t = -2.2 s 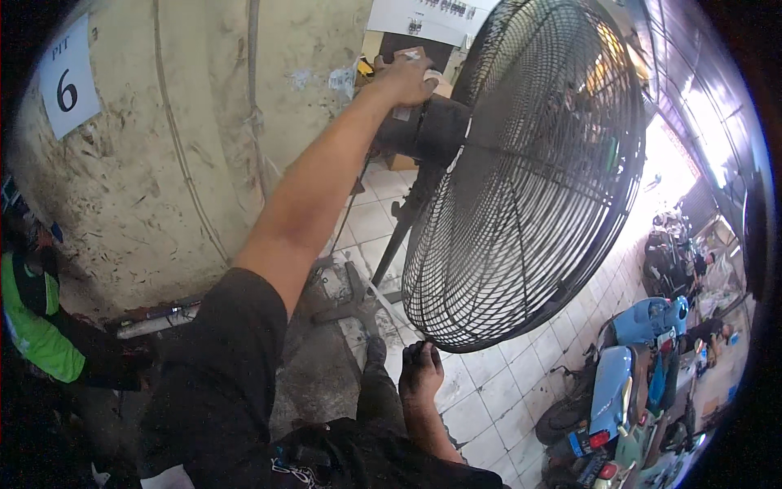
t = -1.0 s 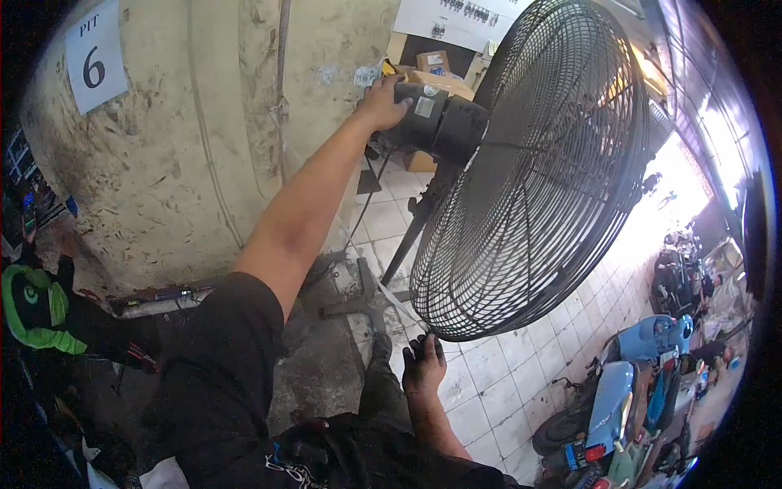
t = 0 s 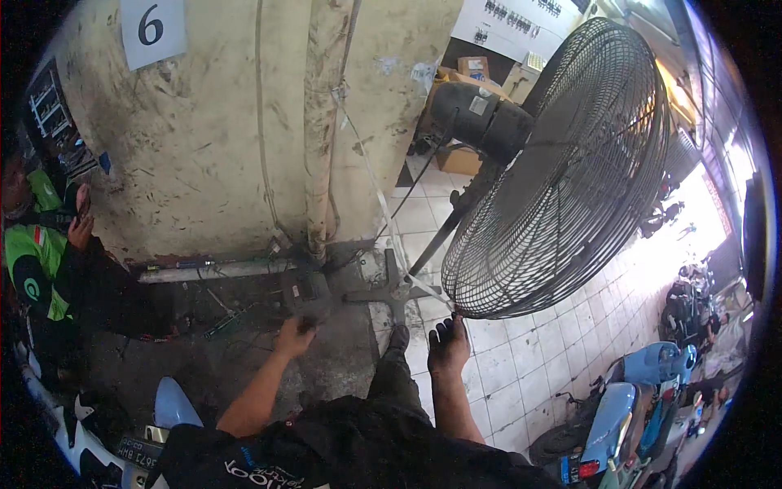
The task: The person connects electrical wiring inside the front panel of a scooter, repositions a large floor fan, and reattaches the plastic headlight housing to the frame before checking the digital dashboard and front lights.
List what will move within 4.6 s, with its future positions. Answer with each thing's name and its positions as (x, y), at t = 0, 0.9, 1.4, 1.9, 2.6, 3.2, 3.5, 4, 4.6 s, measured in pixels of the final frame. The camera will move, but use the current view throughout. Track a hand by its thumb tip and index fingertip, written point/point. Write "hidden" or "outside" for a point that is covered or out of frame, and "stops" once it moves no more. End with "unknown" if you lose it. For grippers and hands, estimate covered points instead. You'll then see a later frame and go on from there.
left hand: (317, 325)/(316, 319) (354, 326)/(349, 312) (351, 343)/(346, 335) (363, 251)/(359, 251) (417, 154)/(414, 153) (434, 150)/(431, 143) (432, 151)/(431, 145) (430, 153)/(431, 143) (430, 153)/(428, 149)
right hand: (460, 320)/(454, 315) (454, 320)/(448, 313) (441, 380)/(438, 379) (450, 384)/(448, 386) (407, 392)/(410, 394) (397, 390)/(398, 394) stops

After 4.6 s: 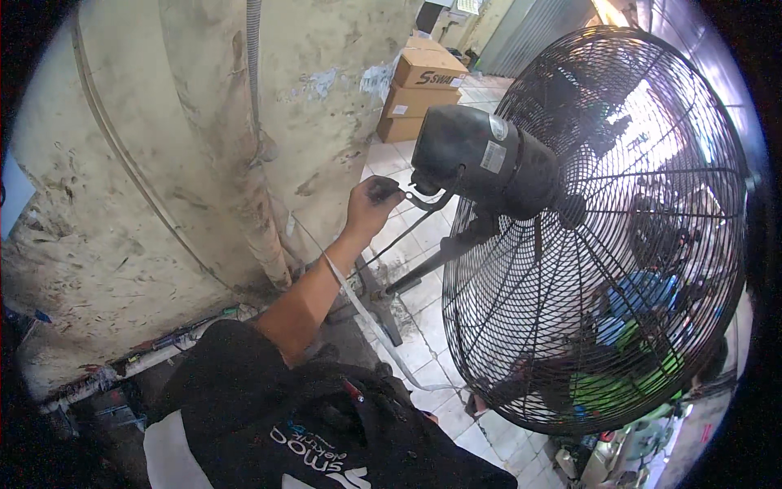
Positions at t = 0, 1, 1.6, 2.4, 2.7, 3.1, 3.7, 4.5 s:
left hand: (401, 195)/(396, 188) (413, 194)/(401, 169) (414, 191)/(401, 168) (409, 206)/(400, 169) (402, 193)/(401, 189) (406, 203)/(404, 204) (402, 197)/(402, 195) (338, 218)/(339, 215)
right hand: (416, 410)/(417, 412) (414, 410)/(415, 412) (414, 410)/(415, 412) (411, 410)/(412, 413) (412, 412)/(413, 415) (410, 411)/(411, 414) (412, 411)/(412, 413) (433, 392)/(431, 387)

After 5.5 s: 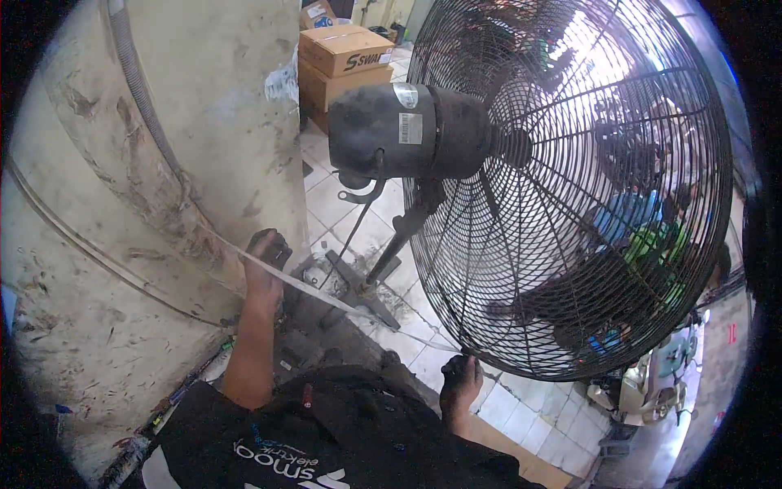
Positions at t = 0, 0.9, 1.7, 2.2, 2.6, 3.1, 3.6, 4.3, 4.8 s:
white strap: (320, 295) (320, 295) (320, 295) (320, 295) (320, 295) (320, 295) (301, 296) (296, 304) (302, 299)
left hand: (270, 236)/(270, 232) (267, 242)/(267, 239) (273, 247)/(275, 244) (284, 225)/(286, 225) (297, 215)/(299, 215) (205, 240)/(222, 226) (205, 246)/(216, 240) (172, 224)/(181, 219) (186, 226)/(192, 216)
right hand: (473, 358)/(462, 353) (473, 354)/(468, 351) (459, 360)/(464, 351) (471, 357)/(467, 349) (471, 353)/(469, 348) stops

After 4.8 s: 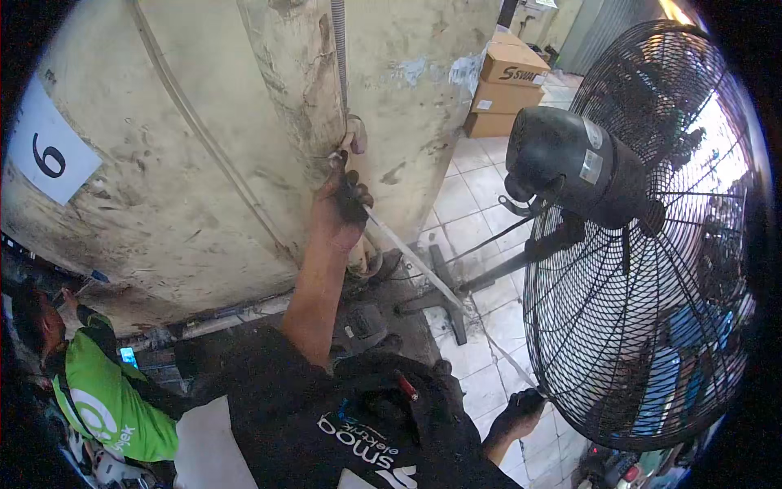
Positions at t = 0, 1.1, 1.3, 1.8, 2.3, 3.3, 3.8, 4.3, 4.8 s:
white strap: (435, 280) (451, 259) (445, 266) (432, 276) (425, 283) (424, 292) (424, 297) (436, 289) (419, 281)
left hand: (335, 166)/(344, 159) (361, 142)/(363, 135) (352, 154)/(354, 144) (324, 167)/(334, 158) (313, 175)/(322, 164) (294, 158)/(310, 154) (298, 166)/(315, 156) (307, 165)/(325, 157) (310, 167)/(331, 164)
right hand: (531, 394)/(537, 387) (530, 398)/(530, 385) (533, 395)/(536, 383) (537, 393)/(539, 382) (531, 390)/(531, 386) (508, 394)/(512, 393) (522, 397)/(521, 390) (526, 395)/(525, 389) (518, 394)/(529, 391)

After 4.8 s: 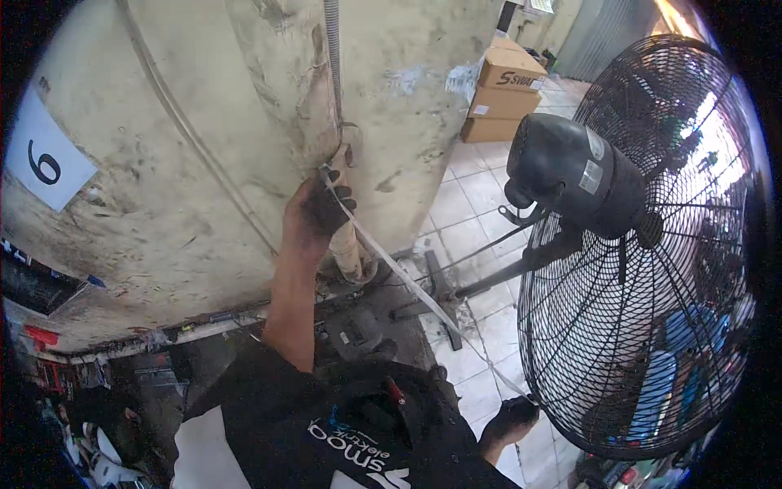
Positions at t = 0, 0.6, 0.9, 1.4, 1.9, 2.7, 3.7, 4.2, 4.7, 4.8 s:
large black pedestal fan: (635, 222) (636, 221) (641, 227) (645, 231) (655, 246) (639, 241) (633, 293) stops
white strap: (418, 291) (433, 295) (436, 296) (431, 299) (442, 308) (442, 308) (442, 308) hidden hidden hidden
left hand: (312, 174)/(332, 172) (310, 169)/(329, 161) (309, 168)/(325, 157) (305, 172)/(321, 161) (319, 178)/(350, 175) (367, 205)/(382, 211) (442, 325)/(433, 317) (399, 435)/(398, 428) (502, 408)/(488, 413) (509, 411)/(496, 414)
right hand: (515, 402)/(526, 399) (521, 404)/(516, 399) (533, 407)/(524, 396) (531, 406)/(523, 395) (525, 401)/(516, 391) (525, 406)/(525, 400) (522, 418)/(513, 411) (542, 428)/(536, 424) (554, 430)/(556, 425) (567, 416)/(567, 411)

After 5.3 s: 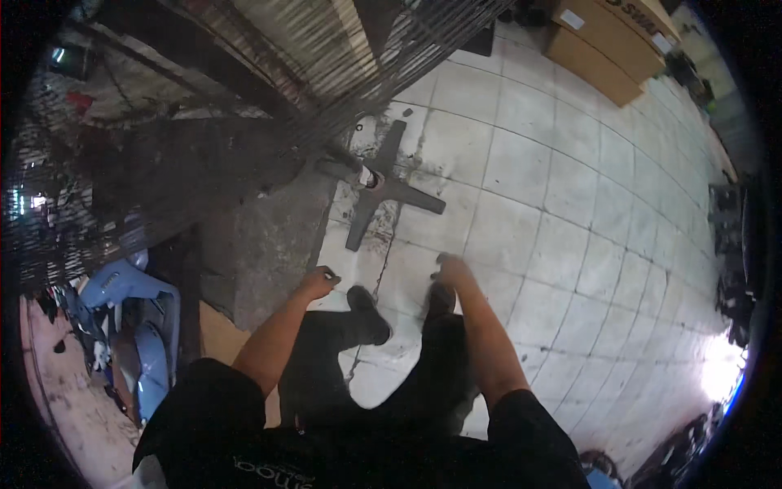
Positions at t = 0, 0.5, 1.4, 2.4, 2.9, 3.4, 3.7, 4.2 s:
large black pedestal fan: (257, 79) (338, 130) (351, 128) (357, 119) (366, 118) (366, 112) outside outside
left hand: (339, 281)/(331, 278) (371, 226)/(350, 223) (373, 226)/(355, 226) (385, 222)/(366, 225) (397, 223)/(379, 226) (396, 226)/(380, 226) (393, 222)/(380, 215) (372, 205)/(364, 201)
right hand: (429, 279)/(438, 264) (435, 214)/(439, 195) (439, 207)/(440, 191) (449, 192)/(447, 177) (455, 186)/(451, 170) (455, 182)/(451, 171) (452, 195)/(454, 173) (459, 211)/(465, 197)

